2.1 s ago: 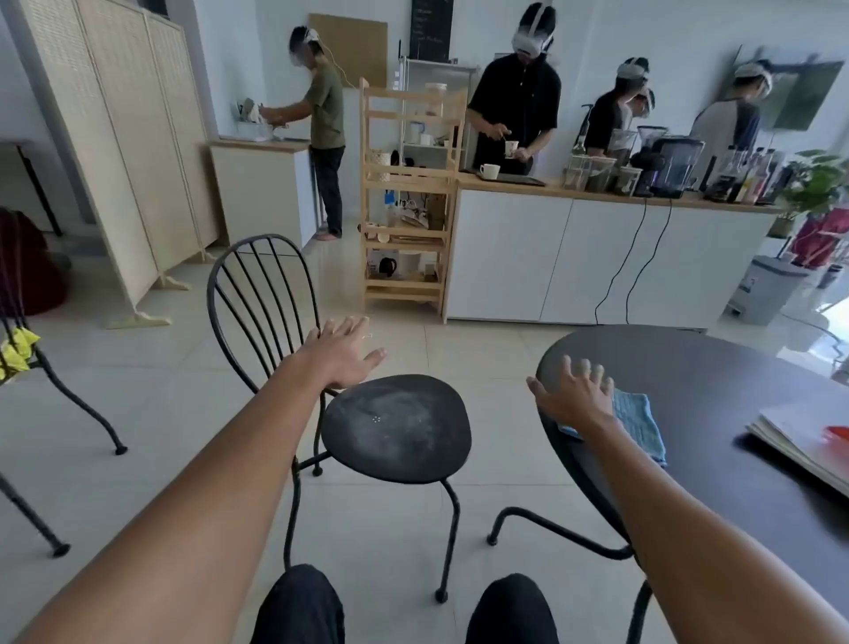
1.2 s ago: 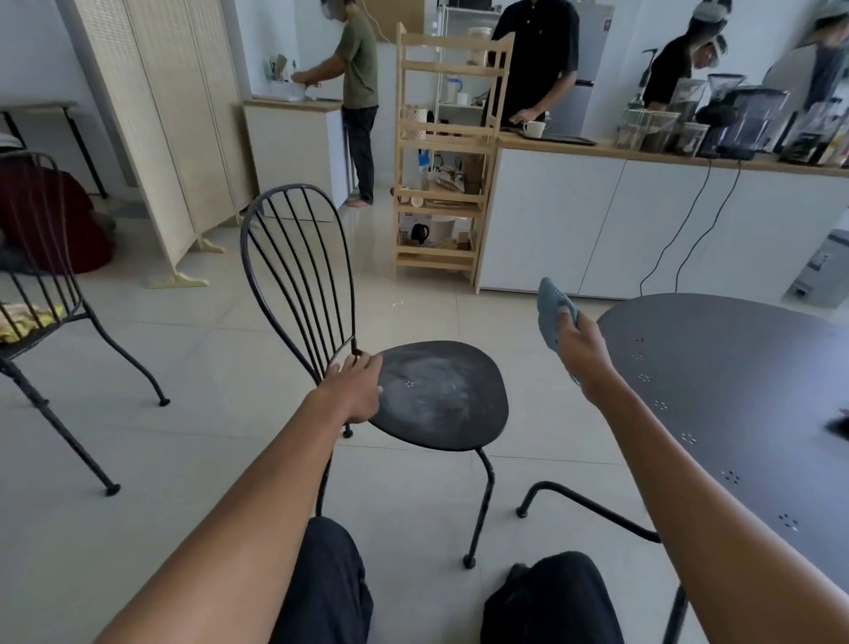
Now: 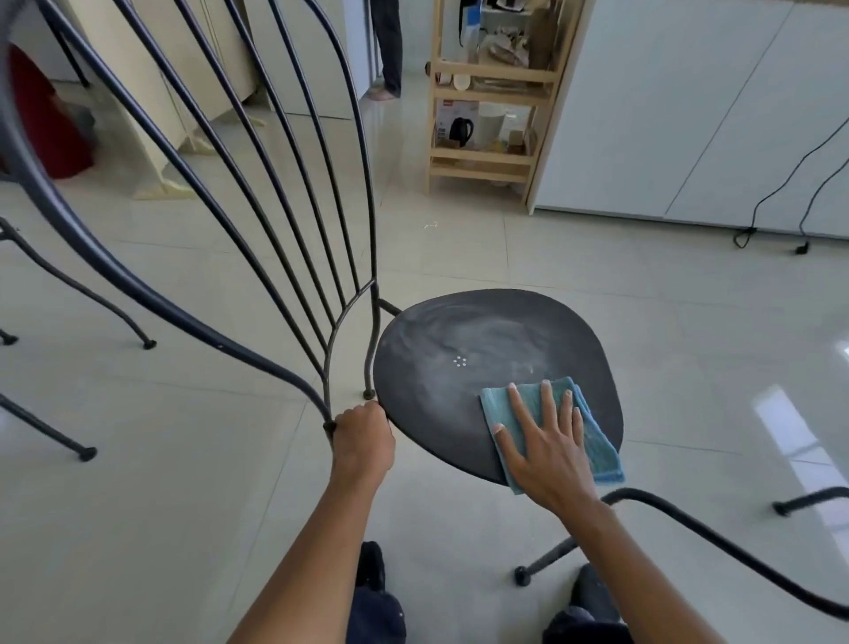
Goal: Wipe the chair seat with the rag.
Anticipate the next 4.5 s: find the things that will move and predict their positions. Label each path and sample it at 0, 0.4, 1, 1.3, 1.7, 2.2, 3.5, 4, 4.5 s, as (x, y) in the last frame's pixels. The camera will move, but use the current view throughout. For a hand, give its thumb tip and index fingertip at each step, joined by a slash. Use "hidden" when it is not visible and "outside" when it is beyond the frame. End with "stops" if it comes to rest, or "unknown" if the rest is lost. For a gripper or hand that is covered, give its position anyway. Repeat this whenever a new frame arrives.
blue rag: (547, 433) (561, 454) (567, 443) (471, 424) (519, 391) (551, 406) (555, 354) (534, 369) (433, 362)
black metal chair with round seat: (444, 369) (434, 399) (433, 398) (427, 395) (434, 396) (433, 397) (437, 394) (434, 392) (428, 391)
left hand: (375, 426)/(374, 422) (357, 463)/(357, 461) (368, 446)/(353, 440) (368, 443)/(352, 437) (372, 446)/(354, 440) (363, 446)/(355, 438) (342, 362)/(367, 380) (342, 355)/(368, 377) (324, 347)/(369, 374)
right hand: (500, 427)/(516, 384) (515, 442)/(531, 397) (528, 426)/(537, 389) (433, 420)/(433, 381) (480, 376)/(493, 344) (513, 392)/(525, 359) (523, 336)/(542, 314) (501, 360)/(514, 329) (403, 367)/(402, 331)

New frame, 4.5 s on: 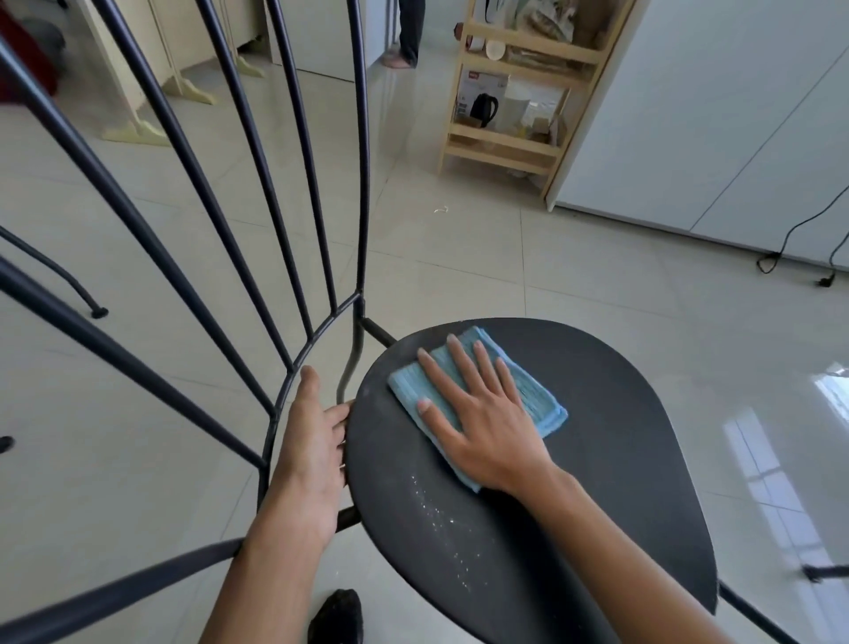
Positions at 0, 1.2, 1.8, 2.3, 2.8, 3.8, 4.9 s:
blue rag: (475, 402) (479, 388) (445, 388) (414, 417) (420, 409) (429, 458) (510, 485)
black metal chair with round seat: (458, 438) (442, 441) (434, 451) (432, 457) (429, 460) stops
left hand: (316, 364)/(374, 400) (295, 379)/(369, 390) (312, 385)/(371, 416) (291, 382)/(358, 405) (290, 392)/(356, 408) (282, 405)/(357, 414) (281, 403)/(355, 413)
right hand: (425, 400)/(426, 346) (437, 369)/(442, 327) (383, 375)/(388, 328) (361, 417)/(353, 367) (360, 394)/(371, 344) (363, 477)/(341, 429) (442, 463)/(438, 407)

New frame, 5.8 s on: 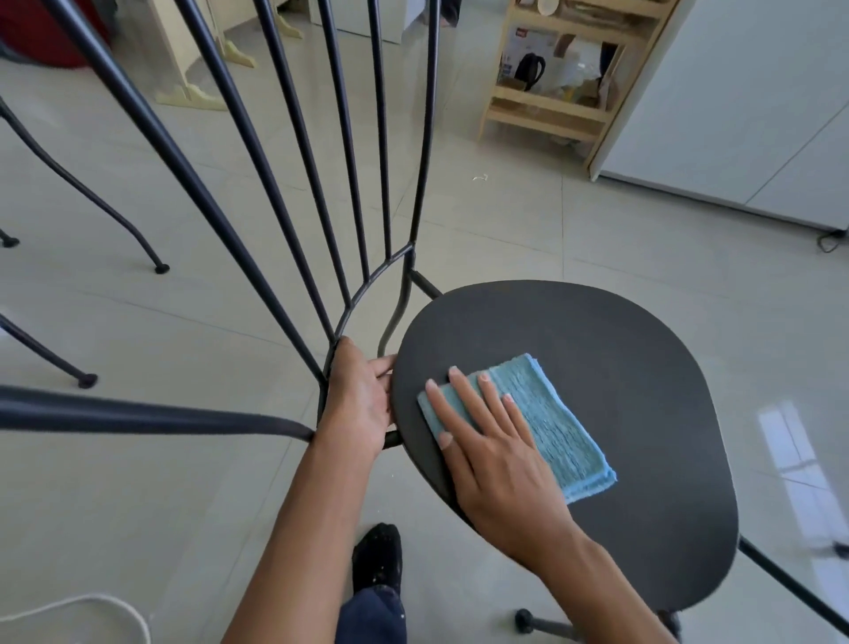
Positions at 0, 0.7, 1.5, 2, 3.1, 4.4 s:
blue rag: (517, 432) (621, 472) (575, 446) (566, 448) (542, 362) (558, 312)
black metal chair with round seat: (484, 401) (492, 385) (489, 388) (489, 393) (489, 391) (494, 383)
left hand: (345, 338)/(410, 359) (353, 339)/(400, 352) (348, 333)/(404, 350) (349, 333)/(404, 348) (373, 335)/(411, 346) (358, 338)/(409, 346)
right hand: (447, 431)/(431, 378) (538, 442)/(539, 388) (500, 451)/(490, 391) (498, 411)/(511, 355) (485, 340)/(505, 295) (511, 289)/(529, 258)

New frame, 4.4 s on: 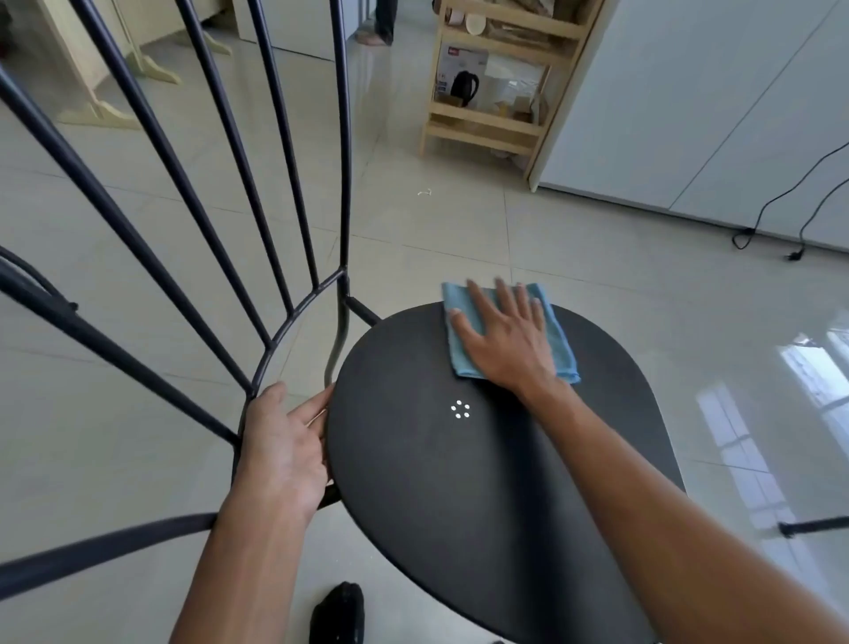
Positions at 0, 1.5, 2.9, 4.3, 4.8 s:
blue rag: (507, 332) (543, 572) (410, 372) (458, 506) (559, 585)
black metal chair with round seat: (444, 418) (446, 421) (436, 435) (433, 426) (437, 418)
left hand: (287, 384)/(349, 387) (312, 368)/(355, 378) (291, 391)/(348, 380) (266, 381)/(335, 385) (275, 373)/(338, 384)
right hand: (457, 313)/(473, 277) (462, 546)/(491, 460) (348, 359)/(357, 312) (390, 486)/(408, 412) (491, 575)/(498, 486)

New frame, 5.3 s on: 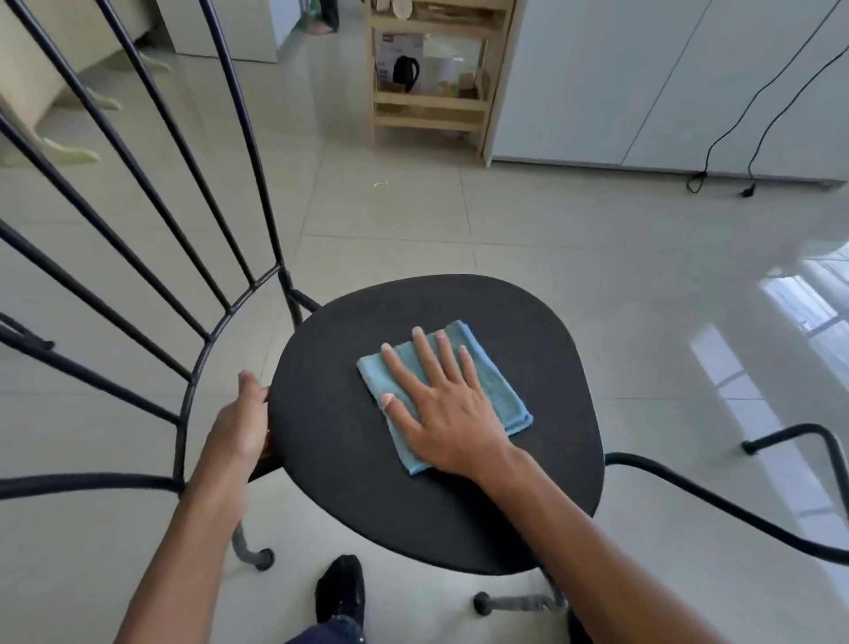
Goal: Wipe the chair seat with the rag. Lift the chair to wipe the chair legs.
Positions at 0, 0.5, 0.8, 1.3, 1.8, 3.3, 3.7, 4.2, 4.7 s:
blue rag: (443, 394) (530, 497) (525, 491) (536, 367) (541, 284) (544, 391) (536, 329) (542, 346) (536, 349)
black metal chair with round seat: (382, 392) (379, 389) (380, 391) (386, 323) (381, 270) (384, 260) (384, 255) (383, 247) (382, 238)
left hand: (248, 358)/(284, 382) (294, 493)/(281, 468) (271, 461)/(270, 421) (288, 383)/(277, 354) (289, 298)/(277, 278) (285, 284)/(275, 277) (289, 278)/(275, 275) (289, 272)/(275, 264) (288, 262)/(274, 253)
right hand: (389, 393)/(391, 340) (448, 579)/(491, 435) (502, 598)/(482, 463) (528, 407)/(477, 327) (518, 305)/(507, 283) (543, 351)/(539, 366) (557, 265)/(552, 317) (581, 288)/(560, 331) (578, 293)/(550, 331)

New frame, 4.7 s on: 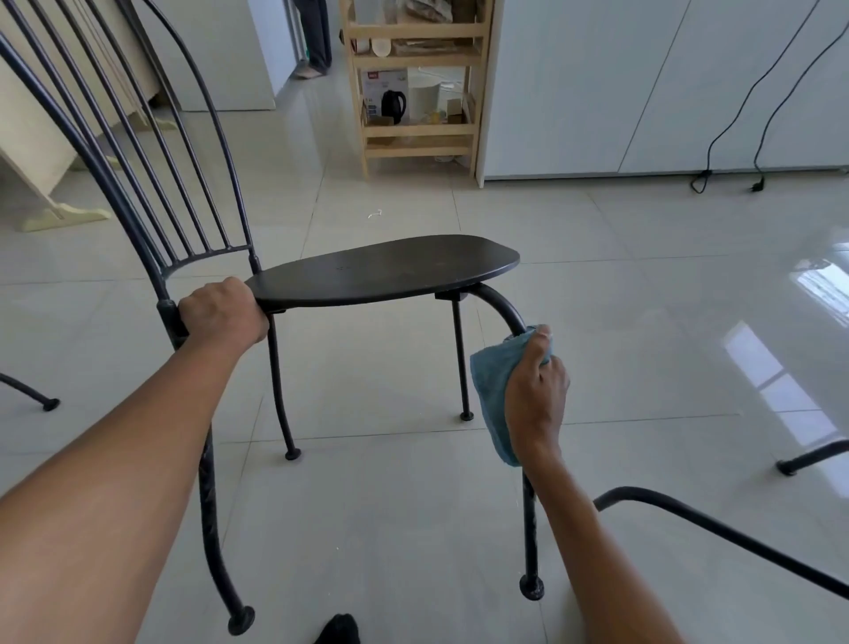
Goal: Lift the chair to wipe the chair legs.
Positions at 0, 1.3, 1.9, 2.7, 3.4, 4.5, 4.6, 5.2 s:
blue rag: (504, 392) (514, 455) (517, 465) (515, 475) (524, 519) (513, 445) (514, 448) (521, 496)
black metal chair with round seat: (345, 281) (348, 278) (361, 276) (363, 264) (361, 264) (356, 276) (356, 275) (348, 298)
left hand: (246, 316)/(233, 308) (248, 305)/(229, 297) (301, 310)/(237, 258) (506, 260)/(507, 284) (512, 265)/(510, 287) (537, 297)/(533, 330) (538, 318)/(542, 348) (233, 348)/(227, 340)
right hand: (544, 328)/(518, 371) (494, 397)/(508, 434) (500, 407)/(513, 441) (495, 427)/(513, 456) (503, 499)/(519, 527) (483, 410)/(488, 414) (484, 414)/(492, 422) (502, 457)/(516, 477)

